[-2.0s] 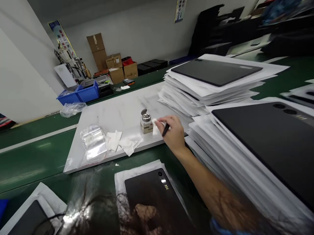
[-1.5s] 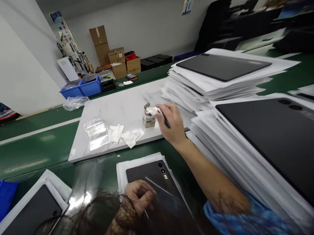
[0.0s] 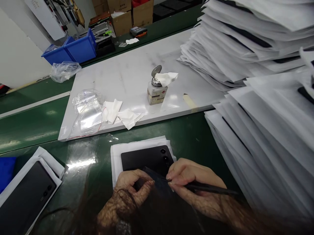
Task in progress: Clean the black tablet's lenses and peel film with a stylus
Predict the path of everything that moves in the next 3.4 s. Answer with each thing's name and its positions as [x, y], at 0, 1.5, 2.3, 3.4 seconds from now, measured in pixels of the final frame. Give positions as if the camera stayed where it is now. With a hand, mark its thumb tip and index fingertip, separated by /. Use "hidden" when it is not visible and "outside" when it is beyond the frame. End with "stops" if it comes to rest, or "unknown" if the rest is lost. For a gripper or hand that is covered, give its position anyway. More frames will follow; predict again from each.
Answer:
black stylus: [204, 187] [198, 155] [200, 177] [201, 162]
clear plastic film sheet: [159, 191] [163, 198] [162, 196] [162, 199]
left hand: [151, 181]/[156, 185] [144, 182]/[151, 189] stops
right hand: [167, 179]/[175, 192] [169, 147]/[180, 156] [169, 180]/[179, 186] [176, 153]/[182, 162]

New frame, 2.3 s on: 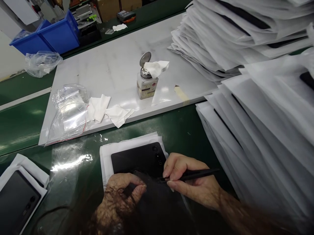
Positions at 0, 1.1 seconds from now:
black stylus: [192, 174] [192, 157]
right hand: [161, 180]/[171, 185] [168, 151]/[174, 157]

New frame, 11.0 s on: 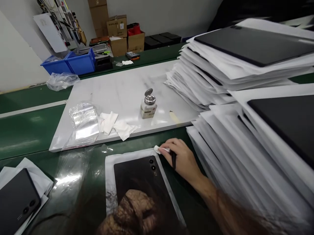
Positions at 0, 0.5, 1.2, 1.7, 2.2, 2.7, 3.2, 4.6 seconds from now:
white cleaning wipe: [158, 149] [155, 97] stops
black stylus: [173, 159] [169, 101] [179, 162] [187, 180] [194, 191] [179, 166] [177, 167] [191, 181]
clear plastic film sheet: hidden hidden [146, 194] [146, 198] [146, 197] [150, 203] [150, 204] [147, 201]
right hand: [159, 145]/[158, 151] [154, 95]/[157, 98] [171, 154]/[164, 161] [161, 179]/[170, 186] [160, 186]/[173, 197] [158, 158]/[167, 167] [158, 158]/[166, 167] [164, 187]/[179, 193]

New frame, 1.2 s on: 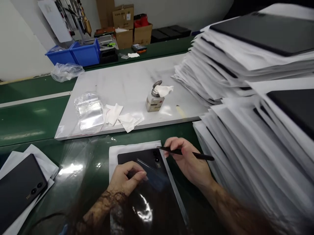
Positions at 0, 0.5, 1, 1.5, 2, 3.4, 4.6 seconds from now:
black stylus: [186, 153] [193, 172] [200, 182] [184, 159] [182, 160] [197, 173] [184, 165]
clear plastic film sheet: [150, 184] [150, 187] [150, 187] [153, 192] [152, 194] [151, 190] [156, 202]
left hand: [145, 172]/[144, 177] [144, 172]/[144, 177] [143, 171]/[144, 177] [142, 176]/[148, 183] [141, 176]/[145, 183] [143, 172]/[144, 180] [148, 186]/[150, 192]
right hand: [178, 145]/[169, 153] [165, 170]/[175, 177] [165, 177]/[178, 187] [163, 150]/[171, 159] [163, 151]/[170, 160] [168, 178]/[183, 184] [160, 157]/[171, 165]

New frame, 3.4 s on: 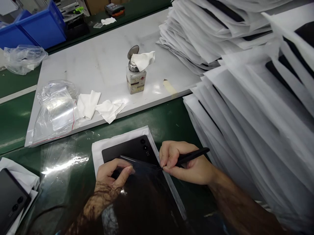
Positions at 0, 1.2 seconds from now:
black stylus: [186, 157] [173, 149]
clear plastic film sheet: [140, 181] [146, 191]
left hand: [131, 163]/[133, 171] [137, 176]/[139, 183]
right hand: [155, 168]/[172, 171] [147, 144]/[160, 150]

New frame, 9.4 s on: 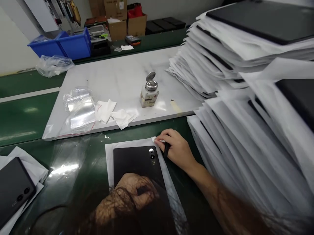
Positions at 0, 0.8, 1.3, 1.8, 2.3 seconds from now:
white cleaning wipe: [155, 140] [152, 84] [159, 85] stops
black stylus: [166, 148] [163, 88] [191, 140] [163, 174] [181, 159]
clear plastic film sheet: hidden [148, 177] [142, 177] [143, 181] [149, 184]
left hand: [159, 188]/[157, 199] [148, 174]/[143, 179] [139, 162]/[135, 168] [143, 167]/[136, 178] [144, 171]/[142, 178]
right hand: [154, 138]/[153, 143] [153, 78]/[151, 79] [187, 124]/[159, 129] [143, 172]/[137, 159] [182, 154]/[153, 153]

